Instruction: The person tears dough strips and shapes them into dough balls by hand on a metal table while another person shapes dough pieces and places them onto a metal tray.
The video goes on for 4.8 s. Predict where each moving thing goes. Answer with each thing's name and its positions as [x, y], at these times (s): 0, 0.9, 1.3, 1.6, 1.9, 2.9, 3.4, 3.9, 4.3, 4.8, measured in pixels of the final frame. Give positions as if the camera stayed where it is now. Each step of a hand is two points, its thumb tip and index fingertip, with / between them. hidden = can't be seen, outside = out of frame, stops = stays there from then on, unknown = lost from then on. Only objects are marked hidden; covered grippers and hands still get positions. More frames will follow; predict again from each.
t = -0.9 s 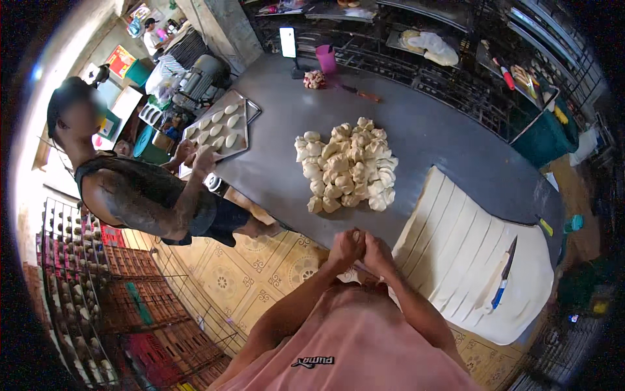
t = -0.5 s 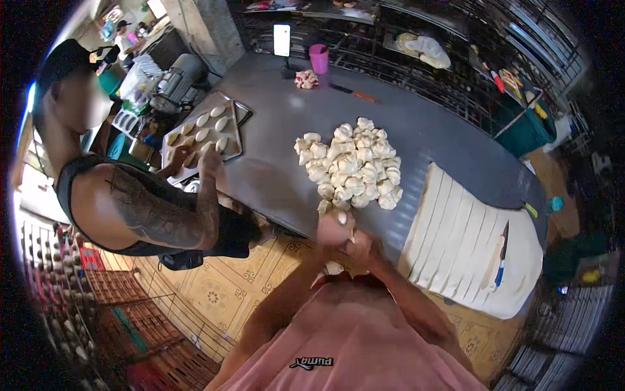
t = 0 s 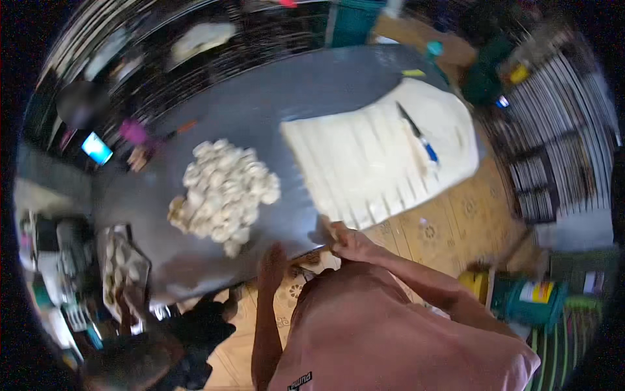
blue-handled knife: [418, 134] [428, 135] [430, 124] stops
thick dough strip: [416, 161] [416, 161] [416, 161] [435, 139] [434, 146] [326, 95] [317, 79] [321, 84] [321, 112] [337, 151]
left hand: [281, 252]/[278, 242] [430, 163]/[438, 156] [440, 144]/[443, 135] [416, 142]/[414, 135] [418, 164]/[414, 150] [315, 121]/[307, 113] [304, 83]/[294, 73] [315, 99]/[305, 87] [302, 133]/[292, 119] [289, 165]/[287, 156]
right hand: [336, 239]/[335, 224] [423, 188]/[429, 175] [423, 182]/[432, 170] [425, 171]/[437, 156] [426, 170]/[437, 154] [341, 111]/[336, 96] [314, 80]/[315, 69] [324, 93]/[322, 77] [336, 122]/[333, 112] [363, 160]/[359, 145]

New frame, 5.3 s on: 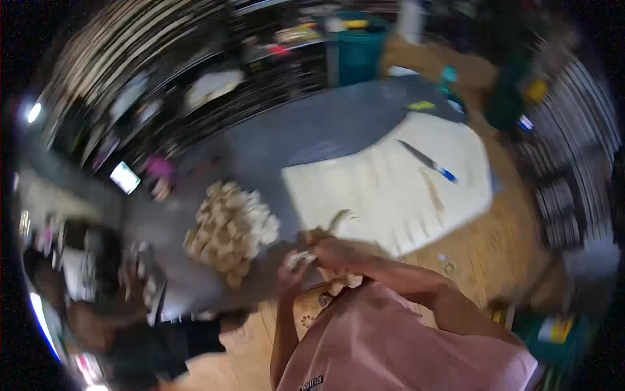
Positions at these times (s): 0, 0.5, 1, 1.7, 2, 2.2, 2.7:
thick dough strip: [311, 254] [315, 256] [317, 246] [310, 242] [313, 234] [323, 238] [306, 242]
left hand: [304, 262]/[298, 252] [315, 252]/[313, 253] [298, 240]/[299, 243] [313, 245]/[307, 244] [310, 234]/[309, 238] [309, 232]/[309, 236] [311, 241]/[294, 232]
right hand: [316, 263]/[306, 251] [319, 271]/[307, 257] [316, 254]/[313, 247] [319, 252]/[308, 242] [313, 245]/[307, 239] [324, 244]/[318, 238] [309, 252]/[294, 238]

